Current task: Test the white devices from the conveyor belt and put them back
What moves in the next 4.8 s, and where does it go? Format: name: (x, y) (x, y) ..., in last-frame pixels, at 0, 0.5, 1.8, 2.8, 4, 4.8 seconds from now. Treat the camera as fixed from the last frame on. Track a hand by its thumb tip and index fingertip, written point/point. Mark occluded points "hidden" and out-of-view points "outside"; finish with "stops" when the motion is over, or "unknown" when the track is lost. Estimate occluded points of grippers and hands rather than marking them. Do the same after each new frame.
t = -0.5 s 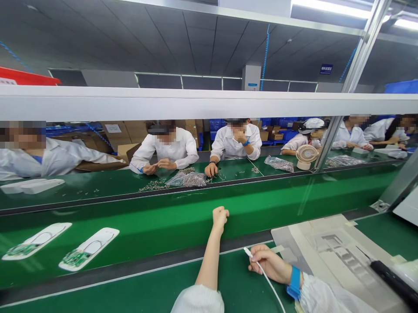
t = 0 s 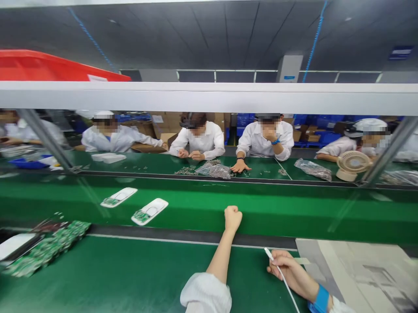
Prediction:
white device with screen: (150, 211) (150, 211) (189, 213) (259, 250) (258, 245) (260, 245)
white USB cable: (282, 277) (275, 270) (286, 279) (288, 292) (289, 295) (291, 296)
left hand: (237, 215)/(233, 215) (229, 220)/(226, 221) (188, 217)/(183, 214) (247, 238)/(247, 232) stops
right hand: (273, 262)/(277, 265) (270, 264)/(278, 273) (274, 263)/(280, 270) (269, 265)/(266, 266) (267, 264)/(266, 267) (267, 266)/(268, 272)

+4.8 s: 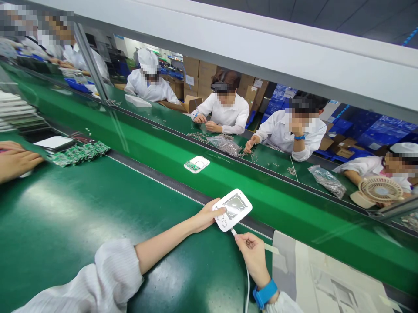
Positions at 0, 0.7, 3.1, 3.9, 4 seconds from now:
white device with screen: (233, 210) (232, 210) (251, 233) (217, 174) (208, 161)
white USB cable: (247, 267) (247, 268) (246, 269) (238, 269) (237, 267)
left hand: (228, 208)/(231, 203) (227, 209)/(231, 203) (236, 235)/(233, 234) (212, 175)/(209, 177) (205, 167)/(203, 166)
right hand: (236, 236)/(235, 241) (235, 236)/(235, 241) (246, 240)/(240, 244) (228, 251)/(235, 262) (229, 247)/(235, 260)

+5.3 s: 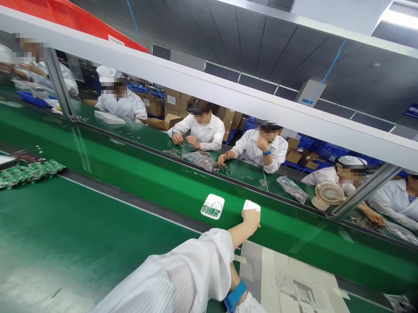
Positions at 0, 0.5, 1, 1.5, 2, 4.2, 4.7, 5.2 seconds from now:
white device with screen: (251, 211) (259, 210) (262, 214) (192, 212) (193, 220) (185, 228) (187, 226) (195, 219)
white USB cable: hidden hidden (207, 299) (206, 276) (209, 282) hidden hidden hidden
left hand: (261, 226)/(255, 219) (268, 224)/(265, 220) (264, 216)/(262, 215) (190, 225)/(197, 222) (189, 233)/(198, 230) (187, 259)/(208, 248) (189, 254)/(208, 244) (197, 238)/(210, 237)

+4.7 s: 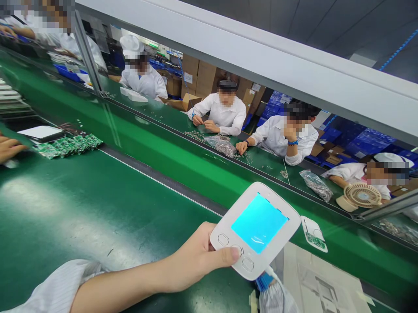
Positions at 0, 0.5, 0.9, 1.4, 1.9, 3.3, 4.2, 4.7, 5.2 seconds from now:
white device with screen: (255, 230) (247, 216) (234, 215) (211, 175) (230, 192) (306, 227) stops
white USB cable: hidden hidden (244, 267) (243, 266) (243, 265) (252, 261) (253, 264) (252, 266) (250, 268)
left hand: (245, 253)/(262, 245) (242, 233)/(251, 232) (232, 222)/(238, 222) (206, 183)/(206, 185) (240, 206)/(232, 202) (248, 248)/(246, 237) (246, 252)/(246, 237) (246, 249)/(247, 242) (245, 258)/(244, 253)

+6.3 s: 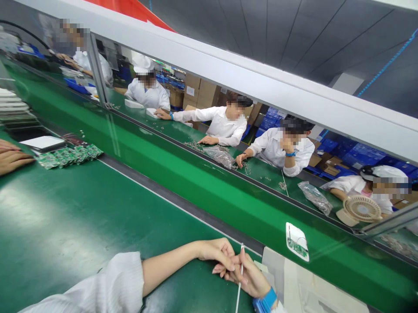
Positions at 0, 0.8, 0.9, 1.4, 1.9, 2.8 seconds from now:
white USB cable: (240, 277) (239, 284) (240, 286) (239, 289) stops
left hand: (234, 270)/(229, 273) (231, 262)/(227, 265) (232, 266)/(227, 269) (229, 253)/(233, 234) (228, 255)/(231, 235) (227, 257)/(235, 240)
right hand: (242, 248)/(226, 268) (239, 256)/(233, 283) (238, 259)/(233, 284) (238, 262)/(232, 283) stops

